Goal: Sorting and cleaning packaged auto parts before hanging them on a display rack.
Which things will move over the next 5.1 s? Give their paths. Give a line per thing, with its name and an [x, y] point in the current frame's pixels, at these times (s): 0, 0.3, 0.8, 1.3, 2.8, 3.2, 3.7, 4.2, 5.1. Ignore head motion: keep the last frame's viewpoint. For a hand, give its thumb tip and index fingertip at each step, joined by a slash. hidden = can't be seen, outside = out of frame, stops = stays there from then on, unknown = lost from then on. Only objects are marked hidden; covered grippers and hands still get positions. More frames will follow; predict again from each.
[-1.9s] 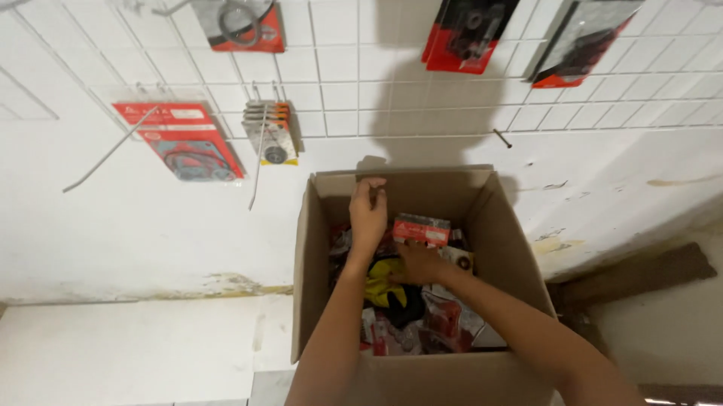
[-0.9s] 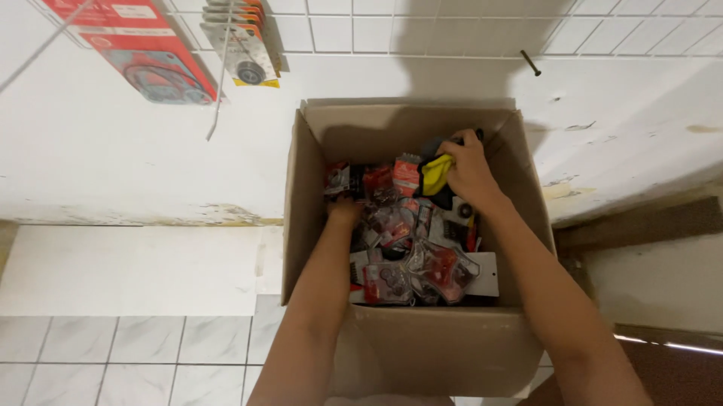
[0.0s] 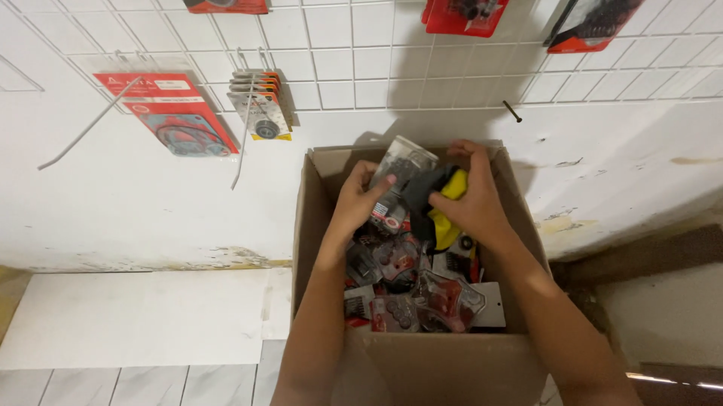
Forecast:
yellow and gray cleaning cloth: [436, 205] [451, 225] [443, 198] [445, 185] [414, 190] [432, 179] [439, 172] [449, 155] [409, 192]
gray blister pack of springs with white back: [396, 183] [412, 184] [410, 168] [410, 163] [400, 203] [419, 207] [415, 197] [408, 172] [417, 191]
left hand: [396, 177]/[388, 175] [432, 212]/[379, 159] [451, 349]/[473, 321] [437, 192]/[407, 176] [388, 167]/[420, 195] [422, 170]/[439, 188] [417, 174]/[434, 184] [400, 145]/[389, 155] [402, 155]/[405, 171]
right hand: [433, 193]/[456, 144] [445, 190]/[442, 176] [453, 168]/[448, 159] [449, 165]/[450, 160] [422, 200]/[406, 199] [432, 194]/[428, 175] [438, 178]/[443, 150] [451, 175]/[471, 134] [414, 204]/[405, 200]

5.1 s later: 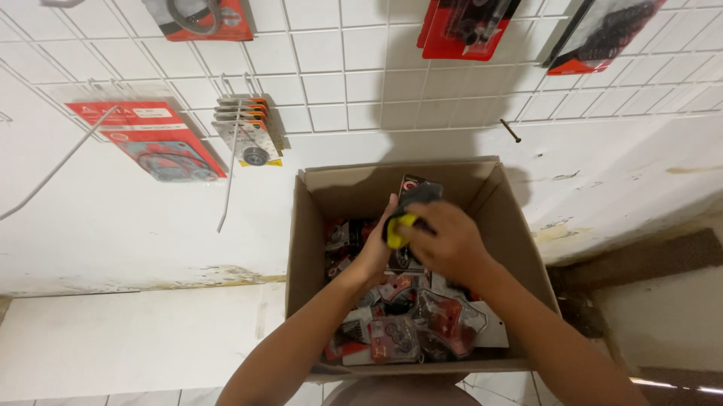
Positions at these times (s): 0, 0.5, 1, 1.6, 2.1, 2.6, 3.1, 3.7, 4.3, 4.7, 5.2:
yellow and gray cleaning cloth: [407, 222] [427, 194] [416, 213] [402, 192] [403, 206] [389, 210] [391, 213] [431, 186] [425, 200] [426, 191] [439, 192]
gray blister pack of springs with white back: [413, 214] [413, 220] [409, 225] [394, 197] [393, 185] [394, 190] [393, 187] [412, 210] [410, 212] [403, 202] [415, 205]
left hand: [397, 181]/[400, 191] [406, 185]/[400, 201] [409, 190]/[410, 204] [384, 163]/[397, 186] [374, 158]/[388, 169] [378, 162]/[395, 175] [377, 161]/[391, 174] [412, 170]/[408, 175] [404, 171]/[412, 187] [379, 170]/[398, 182] [413, 174]/[405, 184]
right hand: [410, 227]/[402, 224] [428, 196]/[424, 194] [418, 215]/[419, 218] [386, 193]/[397, 185] [399, 221]/[402, 209] [393, 230]/[372, 219] [398, 227]/[390, 215] [439, 198]/[437, 171] [432, 212]/[429, 194] [427, 204]/[432, 184] [434, 205]/[446, 182]

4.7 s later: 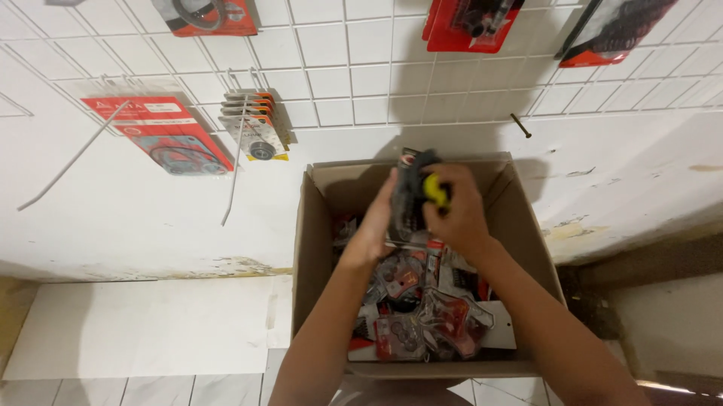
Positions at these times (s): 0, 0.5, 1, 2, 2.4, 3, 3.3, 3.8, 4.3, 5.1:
yellow and gray cleaning cloth: [432, 188] [444, 190] [418, 208] [448, 178] [393, 231] [428, 211] [393, 239] [401, 234] [409, 209] [411, 207]
gray blister pack of springs with white back: [409, 200] [420, 203] [429, 193] [412, 198] [372, 178] [417, 198] [406, 192] [412, 192] [416, 186] [422, 190]
left hand: [385, 167]/[405, 179] [418, 171]/[411, 182] [424, 162]/[419, 169] [401, 162]/[398, 171] [335, 150]/[378, 145] [391, 166]/[415, 178] [376, 162]/[422, 168] [393, 160]/[417, 182] [401, 163]/[421, 176] [403, 172]/[407, 173]
right hand: [433, 202]/[438, 182] [440, 203]/[452, 180] [419, 226]/[416, 212] [450, 192]/[447, 170] [393, 239]/[383, 231] [436, 210]/[431, 198] [391, 248]/[382, 235] [398, 245]/[392, 232] [403, 221]/[404, 189] [409, 221]/[403, 196]

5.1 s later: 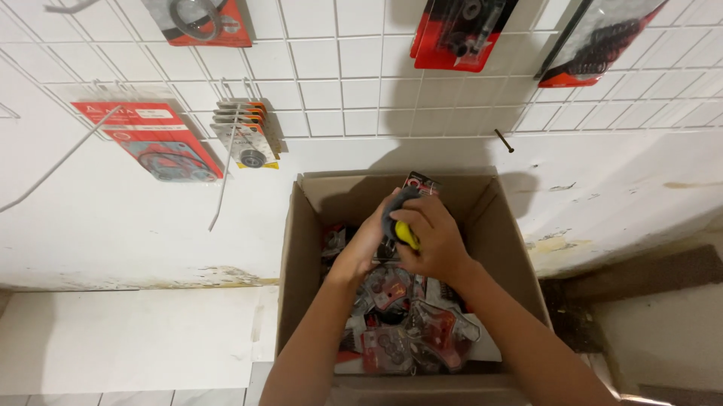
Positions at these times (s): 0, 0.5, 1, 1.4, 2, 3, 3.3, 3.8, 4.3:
yellow and gray cleaning cloth: [401, 223] [409, 221] [422, 207] [410, 204] [408, 230] [426, 209] [417, 220] [429, 211] [395, 241]
gray blister pack of springs with white back: [412, 206] [402, 208] [395, 229] [389, 231] [393, 225] [398, 235] [392, 241] [395, 237] [397, 230]
left hand: [393, 188]/[398, 190] [393, 183]/[400, 187] [401, 181]/[408, 205] [405, 181]/[404, 209] [395, 187]/[411, 206] [392, 199]/[387, 211] [395, 199]/[392, 210] [391, 195]/[389, 211] [396, 200]/[399, 210]
right hand: [399, 237]/[393, 213] [403, 238]/[400, 211] [421, 216]/[415, 193] [406, 215]/[402, 193] [399, 247]/[397, 221] [423, 221]/[431, 193] [408, 235]/[417, 209] [423, 221]/[430, 196] [392, 261]/[389, 234]

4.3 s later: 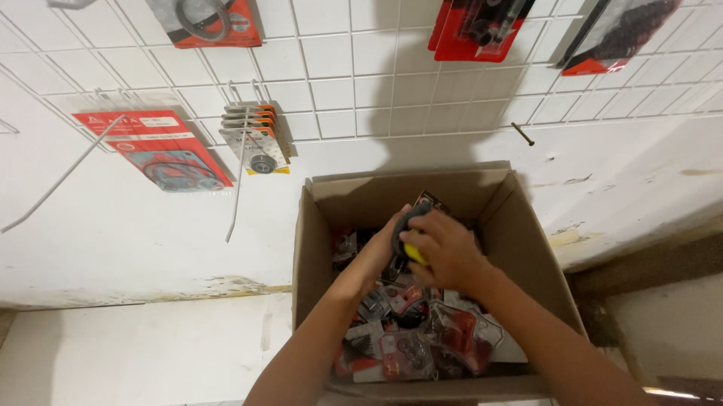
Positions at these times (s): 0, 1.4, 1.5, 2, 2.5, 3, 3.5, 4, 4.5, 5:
yellow and gray cleaning cloth: [410, 240] [419, 229] [437, 207] [406, 245] [413, 247] [415, 239] [414, 240] [417, 232] [444, 207] [430, 226]
gray blister pack of springs with white back: [412, 229] [401, 230] [401, 231] [369, 216] [379, 217] [403, 235] [408, 236] [409, 240] [412, 246] [411, 248]
left hand: [412, 198]/[413, 208] [396, 186]/[390, 196] [393, 192]/[388, 199] [333, 188]/[372, 179] [346, 192]/[389, 190] [388, 202]/[412, 212] [395, 198]/[422, 214] [390, 207]/[415, 219] [401, 201]/[419, 217] [403, 207]/[416, 220]
right hand: [408, 261]/[404, 234] [415, 247]/[414, 216] [432, 221]/[437, 192] [400, 257]/[406, 230] [400, 255]/[409, 231] [403, 247]/[412, 224] [409, 249]/[400, 227] [410, 238]/[408, 216] [435, 210]/[443, 189] [419, 232]/[429, 213]

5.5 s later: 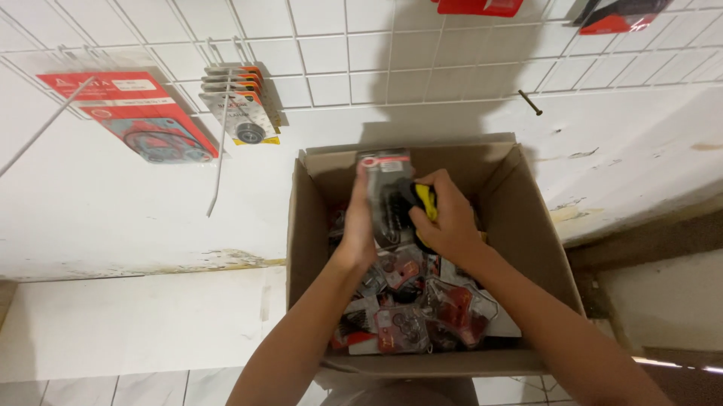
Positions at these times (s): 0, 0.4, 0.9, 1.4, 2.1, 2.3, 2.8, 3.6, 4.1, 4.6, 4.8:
yellow and gray cleaning cloth: [424, 202] [409, 220] [439, 186] [429, 221] [437, 179] [393, 242] [384, 256] [441, 177] [439, 180] [438, 187] [380, 269]
gray blister pack of springs with white back: [389, 198] [365, 194] [421, 221] [397, 200] [422, 211] [413, 193] [409, 196] [415, 217] [410, 218] [410, 224] [407, 200]
left hand: [356, 159]/[376, 168] [322, 171]/[373, 162] [415, 180]/[414, 191] [367, 178]/[378, 181] [400, 182]/[431, 194] [382, 177]/[417, 190] [383, 180]/[412, 192] [406, 187]/[425, 203] [403, 187]/[421, 202] [411, 190]/[428, 211] [382, 168]/[408, 191]
right hand: [419, 207]/[420, 189] [399, 229]/[406, 205] [438, 188]/[440, 167] [394, 208]/[409, 172] [435, 188]/[426, 153] [391, 280]/[391, 224] [383, 282]/[376, 241] [434, 189]/[445, 150] [430, 195]/[445, 160] [425, 199]/[442, 166] [383, 286]/[368, 258]

